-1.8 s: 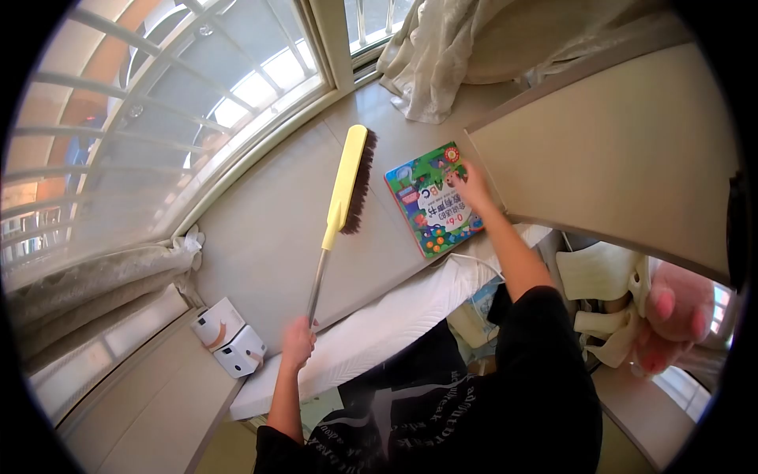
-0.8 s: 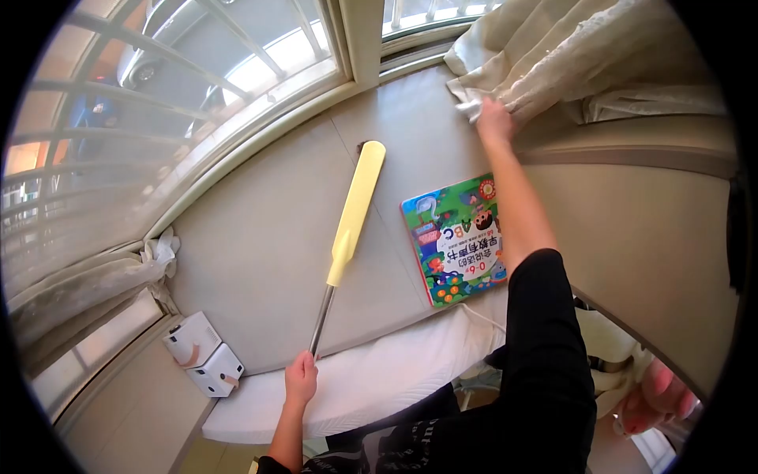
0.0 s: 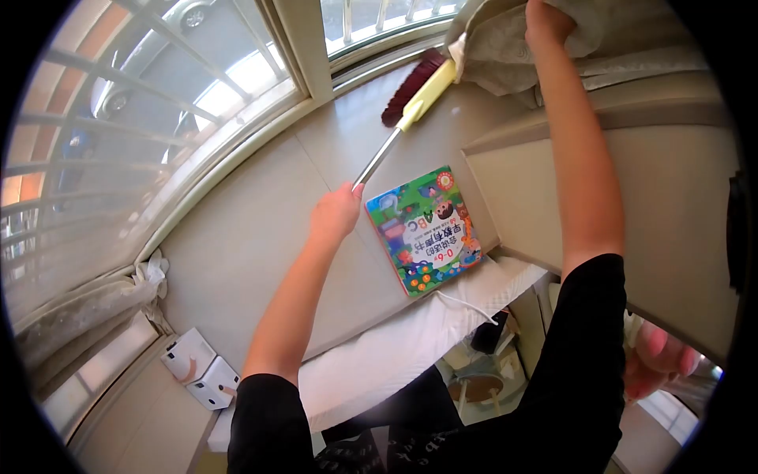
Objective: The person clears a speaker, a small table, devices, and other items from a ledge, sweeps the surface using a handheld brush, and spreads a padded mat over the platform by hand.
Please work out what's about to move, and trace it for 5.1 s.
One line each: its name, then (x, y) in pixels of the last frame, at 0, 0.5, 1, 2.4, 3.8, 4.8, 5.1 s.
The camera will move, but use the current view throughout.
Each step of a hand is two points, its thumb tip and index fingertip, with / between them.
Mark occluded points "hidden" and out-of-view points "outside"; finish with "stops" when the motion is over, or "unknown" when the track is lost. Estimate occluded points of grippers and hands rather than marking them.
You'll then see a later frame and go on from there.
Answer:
yellow long-handled brush: (417, 107) (387, 211) (295, 200) (429, 272) (420, 296) (347, 248) (312, 224)
colorful children's book: (424, 231) (424, 231) (421, 233) (615, 245) (615, 251) (621, 275) (620, 265)
beige lace-lined curtain: (521, 45) (370, 14) stops
left hand: (358, 190)/(348, 198) (302, 282)/(294, 291) (253, 314)/(263, 328) (344, 330)/(338, 333) (324, 346)/(317, 347) (292, 335)/(289, 332) (277, 327)/(279, 335)
right hand: outside (437, 179)/(459, 150) (440, 246)/(461, 225) (619, 312)/(638, 294) (618, 305)/(640, 288) (621, 328)/(646, 307) (620, 325)/(643, 303)

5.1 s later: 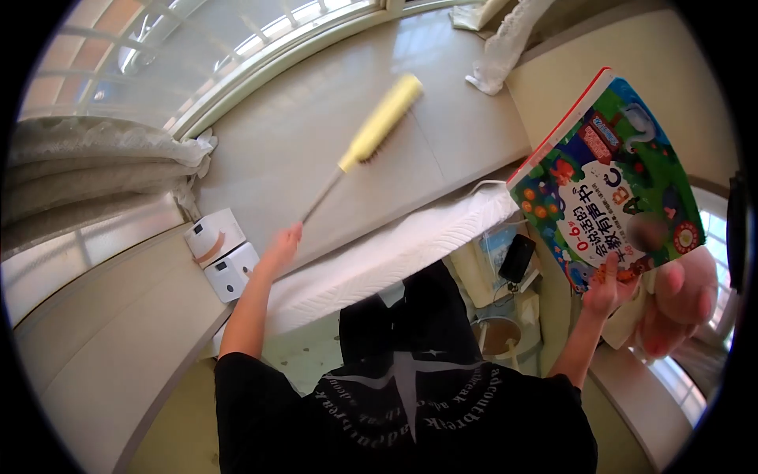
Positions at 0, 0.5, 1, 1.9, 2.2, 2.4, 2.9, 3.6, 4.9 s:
yellow long-handled brush: (362, 146) (440, 172) (448, 166) (389, 75) (512, 165) (530, 234) (544, 322) (566, 297) (566, 237)
colorful children's book: (605, 184) (602, 194) (598, 197) (579, 218) (500, 242) (488, 268) (504, 293) (553, 262) (540, 231)
left hand: (302, 226)/(298, 240) (365, 208)/(357, 220) (373, 200)/(362, 214) (331, 187)/(327, 207) (378, 232)/(362, 231) (400, 252)/(387, 241) (456, 293)/(448, 277) (563, 255)/(568, 244) (439, 277)/(432, 260)
right hand: (613, 256)/(632, 244) (613, 251)/(630, 243) (610, 254)/(626, 247) (595, 258)/(606, 249) (528, 269)/(534, 260) (514, 298)/(517, 291) (531, 342)/(523, 323) (565, 284)/(560, 281) (537, 243)/(544, 238)

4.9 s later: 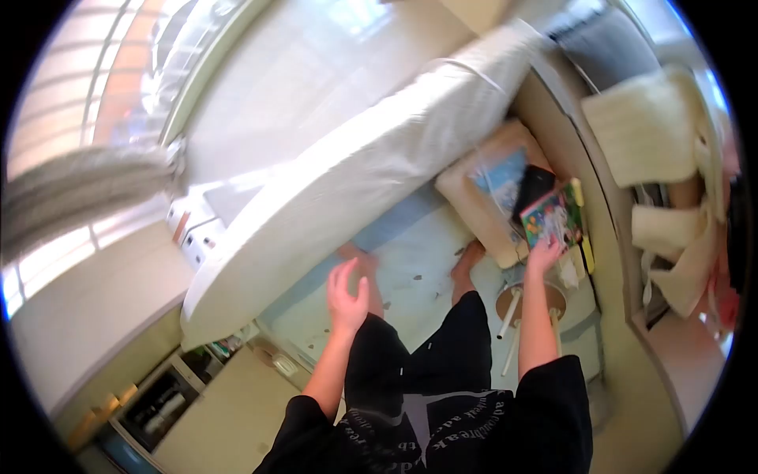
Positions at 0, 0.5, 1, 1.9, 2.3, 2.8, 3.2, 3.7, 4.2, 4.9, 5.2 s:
white projector with dark lens: (204, 242) (204, 242) (201, 247) (207, 242) (203, 235) (200, 232) (186, 230) (163, 250) (403, 260) (439, 208) (445, 209)
white projector with tan strap: (187, 217) (187, 217) (187, 217) (180, 218) (190, 192) (188, 184) (175, 175) (305, 250) (468, 273) (466, 229) (472, 231)
left hand: (362, 280)/(353, 262) (184, 290)/(167, 283) (201, 243)/(177, 240) (207, 243)/(174, 231) (205, 242)/(169, 224) (200, 240)/(165, 226) (187, 238)/(150, 233) (149, 297)/(109, 271) (413, 291)/(406, 257) (450, 227)/(456, 203) (461, 230)/(466, 203)
right hand: (542, 238)/(553, 232) (231, 224)/(218, 215) (182, 233)/(169, 222) (190, 236)/(170, 210) (199, 206)/(191, 174) (200, 210)/(180, 177) (178, 193)/(166, 162) (301, 349)/(374, 259) (461, 283)/(488, 271) (459, 228)/(476, 234) (474, 238)/(485, 232)

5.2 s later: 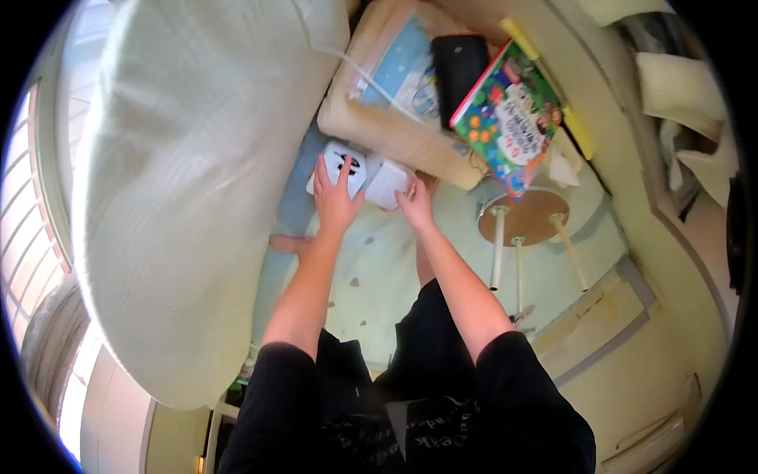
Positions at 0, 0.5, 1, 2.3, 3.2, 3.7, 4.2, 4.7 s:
left hand: (363, 193)/(349, 154) (491, 275)/(445, 183) (685, 350)/(722, 238) unknown
right hand: (392, 191)/(408, 174) (629, 207)/(651, 185) unknown

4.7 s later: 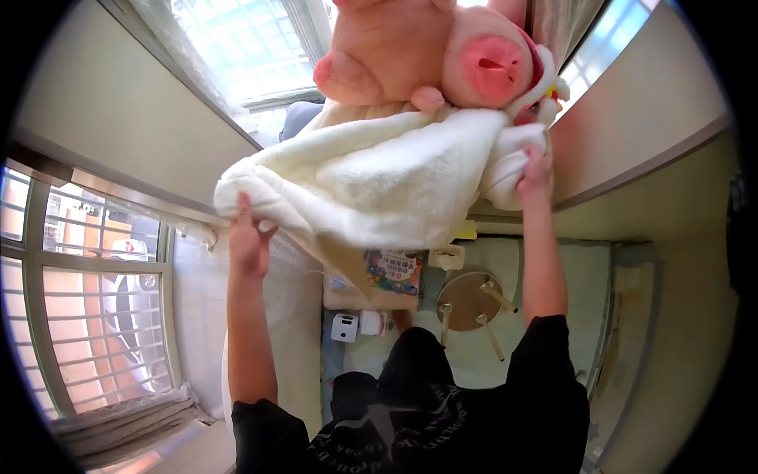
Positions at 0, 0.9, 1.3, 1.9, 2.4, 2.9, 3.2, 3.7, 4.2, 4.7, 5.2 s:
cream quilted padded mat: (373, 184) (269, 254) (226, 313) (312, 324) (304, 331) (208, 358) (203, 375) (155, 382) (169, 401) (198, 452) (219, 473)
left hand: (241, 193)/(254, 184) (346, 350)/(286, 250) (188, 333)/(204, 281) (253, 339)/(273, 319) (268, 346)/(280, 326) (181, 418)/(178, 393) (162, 431)/(153, 418) (159, 466)/(144, 454) outside/(220, 454) (171, 471)/(163, 465) outside
right hand: (528, 144)/(526, 135) (200, 404)/(132, 284) (272, 360)/(239, 302) (353, 353)/(349, 336) (351, 362)/(329, 328) (271, 316)/(258, 303) (209, 309)/(203, 295) (132, 272)/(127, 254) (101, 378)/(98, 381) (162, 446)/(161, 442) (265, 408)/(262, 404)

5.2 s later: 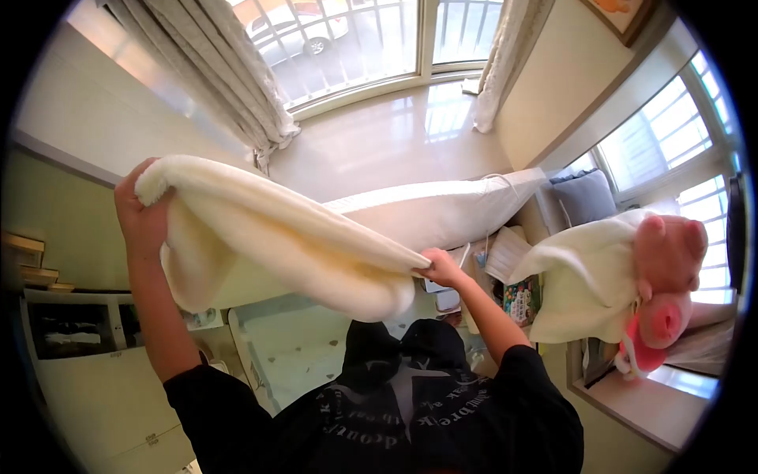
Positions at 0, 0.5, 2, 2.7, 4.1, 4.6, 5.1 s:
cream quilted padded mat: (290, 243) (306, 226) (326, 179) (371, 144) (369, 144) (351, 148) (335, 150)
beige pleated curtain: (213, 71) (213, 71) (213, 71) (213, 71) (213, 71) (213, 71) (248, 123)
left hand: (170, 180)/(167, 164) (161, 191)/(159, 187) (183, 171)/(175, 171) (279, 128)/(262, 135) (314, 165)/(301, 158) (305, 171)/(292, 166) (303, 171)/(292, 165)
right hand: (417, 270)/(416, 263) (491, 245)/(497, 232) (590, 107)/(594, 100) (502, 77)/(504, 73) (413, 133)/(414, 119) (360, 148)/(354, 137) (257, 137)/(268, 116)

